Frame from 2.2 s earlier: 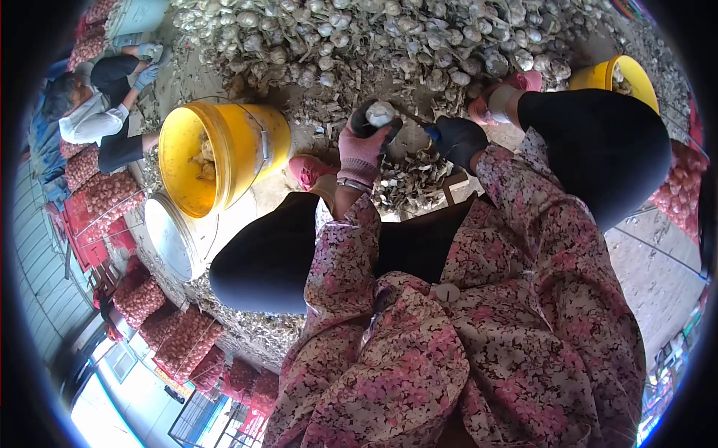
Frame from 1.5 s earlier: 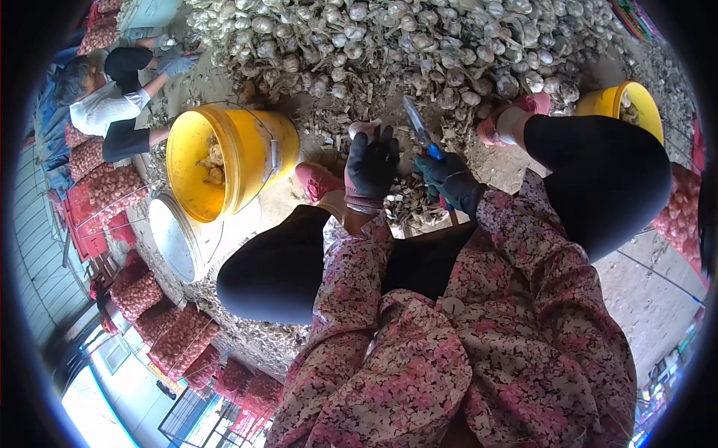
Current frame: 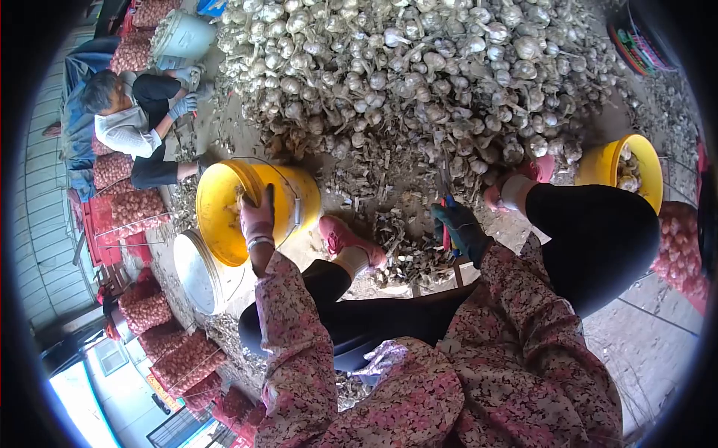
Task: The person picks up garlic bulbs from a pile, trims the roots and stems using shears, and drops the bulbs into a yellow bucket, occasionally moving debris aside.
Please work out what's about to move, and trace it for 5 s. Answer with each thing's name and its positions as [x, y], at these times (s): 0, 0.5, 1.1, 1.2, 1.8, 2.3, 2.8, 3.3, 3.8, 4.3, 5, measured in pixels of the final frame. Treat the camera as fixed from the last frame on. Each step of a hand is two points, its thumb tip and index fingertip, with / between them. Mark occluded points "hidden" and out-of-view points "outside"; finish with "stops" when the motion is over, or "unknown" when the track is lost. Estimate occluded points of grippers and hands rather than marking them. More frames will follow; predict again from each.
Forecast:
blue and red handled shears: [447, 199] [457, 199] [474, 158] [512, 69] [508, 29] [492, 89] [492, 168] [497, 169] [501, 174] [455, 176] [479, 133]
large yellow bucket: [256, 207] [272, 210] [275, 199] stops
garlic bulb: hidden hidden hidden hidden hidden [451, 62] [425, 149] [463, 142] [416, 166] [411, 170] hidden
left hand: [259, 188]/[235, 191] [284, 233]/[279, 236] [477, 274]/[466, 261] [478, 283]/[467, 281] [499, 278]/[494, 275] [394, 131]/[431, 119] [408, 147]/[440, 129] [480, 156]/[471, 139] [404, 168]/[416, 155] [424, 176]/[407, 160] [407, 168]/[398, 163]
right hand: [433, 207]/[435, 211] [441, 209]/[442, 212] [487, 181]/[500, 151] [525, 100]/[537, 79] [527, 47]/[523, 22] [499, 118]/[501, 94] [503, 192]/[509, 150] [502, 195]/[509, 164] [506, 198]/[512, 181] [477, 193]/[478, 159] [470, 157]/[470, 153]

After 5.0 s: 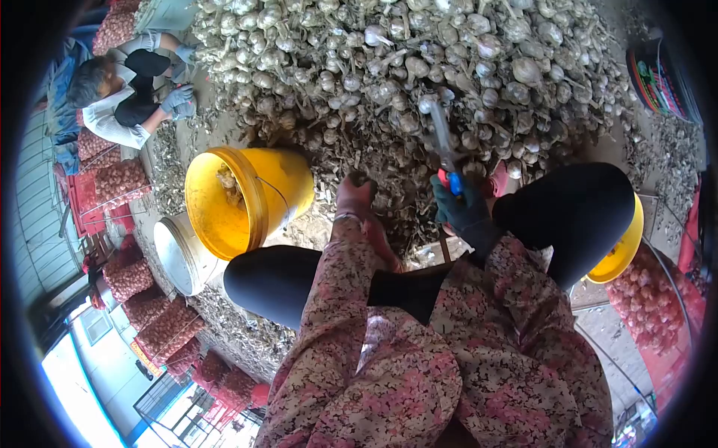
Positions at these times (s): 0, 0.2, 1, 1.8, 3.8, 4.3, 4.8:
blue and red handled shears: [447, 164] [434, 167] [417, 168] [418, 203] [424, 180] [408, 198] [415, 197]
garlic bulb: hidden [349, 135] [366, 142] [379, 187] hidden hidden hidden
garlic bulb: hidden hidden hidden hidden [372, 147] [374, 175] [378, 182]
left hand: [372, 180]/[365, 171] [369, 132]/[362, 127] [371, 156]/[363, 132] [386, 195]/[379, 181] [384, 162]/[390, 154] [390, 193]/[367, 162] [389, 193]/[377, 179]
right hand: [430, 192]/[434, 182] [426, 188]/[430, 185] [424, 195]/[439, 153] [435, 217]/[437, 197] [422, 202]/[435, 174] [419, 222]/[431, 184] [435, 215]/[438, 196]

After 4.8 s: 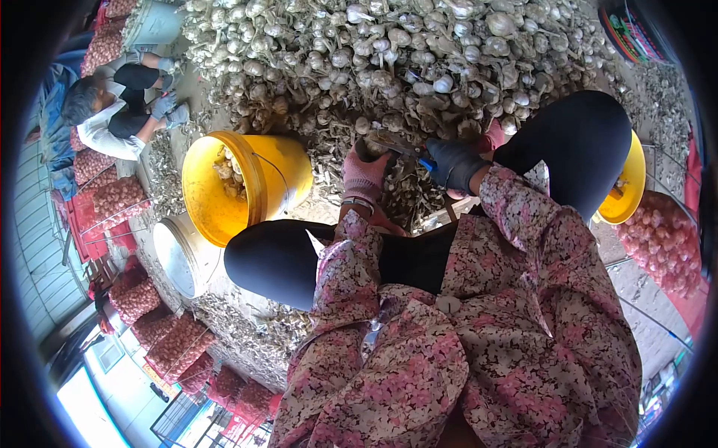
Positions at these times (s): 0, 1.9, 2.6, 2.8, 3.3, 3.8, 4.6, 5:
blue and red handled shears: [413, 153] [415, 176] [415, 164] [411, 155] [410, 164] [426, 163] [407, 150] [418, 163]
garlic bulb: hidden hidden [359, 148] [352, 139] [373, 152] [316, 157] hidden hidden
left hand: [386, 153]/[373, 142] [368, 161]/[360, 154] [363, 152]/[363, 141] [362, 146]/[355, 133] [391, 162]/[365, 146] [328, 157]/[318, 144] [349, 142]/[362, 147] [360, 137]/[372, 141]
right hand: [436, 169]/[436, 151] [405, 167]/[410, 176] [405, 183]/[419, 183] [412, 177]/[423, 159] [423, 184]/[427, 154] [426, 174]/[433, 164] [400, 161]/[410, 164] [409, 172]/[412, 181]

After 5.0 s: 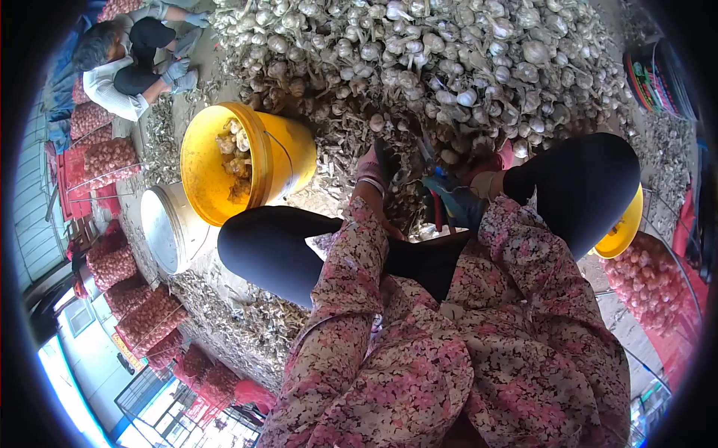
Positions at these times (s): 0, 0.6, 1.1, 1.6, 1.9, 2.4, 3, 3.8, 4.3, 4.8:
blue and red handled shears: [433, 170] [420, 161] [434, 166] [430, 157] [435, 164] [437, 153] [428, 136] [442, 162] [426, 169] [449, 150]
garlic bulb: hidden hidden [382, 123] [392, 142] [393, 149] hidden hidden hidden hidden hidden
garlic bulb: [377, 122] [377, 122] [377, 122] [377, 122] [377, 122] [377, 122] [383, 115] [402, 144] [384, 139] hidden
left hand: [376, 134]/[386, 140] [390, 147]/[387, 143] [389, 127]/[388, 122] [401, 149]/[396, 132] [407, 158]/[403, 147] [379, 122]/[374, 126] [390, 123]/[381, 109] [408, 153]/[397, 126] [377, 147]/[387, 139] [353, 119]/[347, 105]
right hand: [423, 178]/[423, 187] [411, 156]/[411, 165] [436, 186]/[447, 170] [445, 177]/[453, 143] [446, 178]/[452, 157] [431, 165]/[441, 165] [433, 154]/[446, 129] [444, 171]/[453, 165] [415, 182]/[419, 175] [439, 150]/[435, 159]

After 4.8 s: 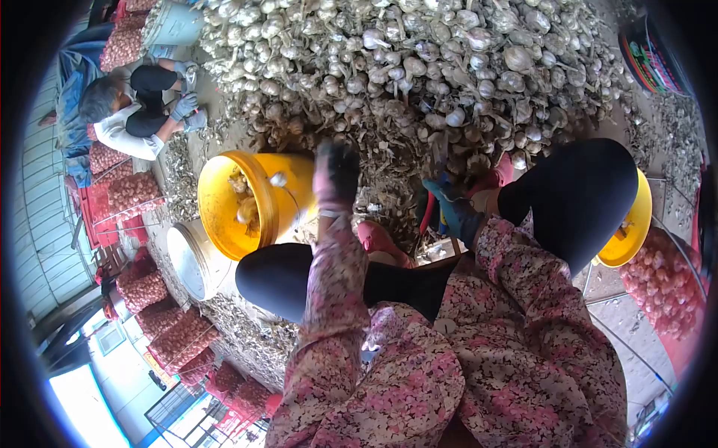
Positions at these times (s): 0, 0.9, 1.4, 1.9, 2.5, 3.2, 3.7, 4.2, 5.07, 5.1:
blue and red handled shears: [438, 179] [416, 185] [429, 167] [429, 123] [412, 162] [417, 194] [417, 194] [397, 199] [413, 153] [414, 161]
garlic bulb: hidden [380, 161] [310, 176] hidden hidden hidden hidden hidden hidden hidden
garlic bulb: hidden hidden hidden hidden [360, 147] [382, 182] [331, 176] [343, 183] hidden hidden
left hand: [347, 155]/[338, 144] [380, 163]/[397, 163] [303, 183]/[313, 168] [362, 115]/[369, 118] [370, 152]/[369, 141] [396, 194]/[372, 175] [331, 186]/[335, 172] [341, 192]/[345, 173] [359, 150]/[372, 153] [349, 144]/[368, 149]
right hand: [426, 181]/[425, 188] [406, 202]/[414, 198] [418, 178]/[415, 196] [427, 142]/[445, 134] [427, 187]/[436, 152] [432, 215]/[435, 192] [413, 215]/[421, 198] [393, 221]/[394, 206] [412, 179]/[423, 172] [417, 186]/[429, 178]

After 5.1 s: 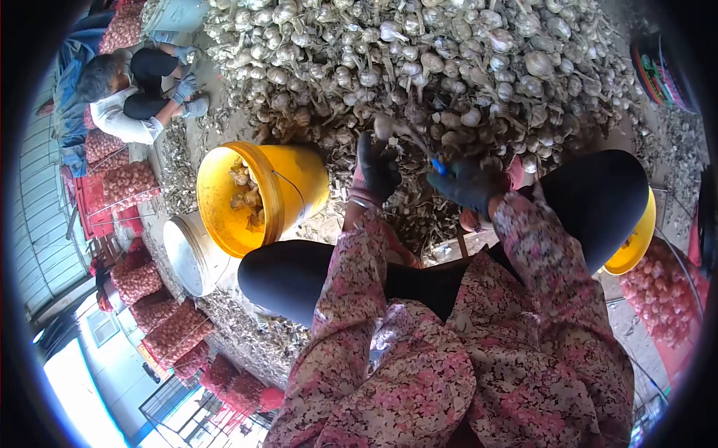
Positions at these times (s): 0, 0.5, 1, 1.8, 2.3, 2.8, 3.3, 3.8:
blue and red handled shears: [432, 158] [423, 196] [426, 182] [443, 188] [440, 137] [430, 110] [427, 186] [426, 190]
garlic bulb: [384, 125] [389, 171] [383, 169] [381, 182] hidden hidden hidden hidden
left hand: [364, 137]/[384, 143] [371, 163]/[399, 172] [396, 173]/[383, 160] [387, 193]/[379, 172] [391, 171]/[388, 157] [402, 174]/[405, 164] [367, 160]/[395, 166] [376, 169]/[385, 158]
right hand: [435, 185]/[446, 176] [421, 216]/[425, 194] [431, 203]/[440, 177] [447, 202]/[460, 192] [445, 157]/[459, 142] [440, 123]/[453, 113] [433, 207]/[443, 186] [423, 214]/[429, 196]

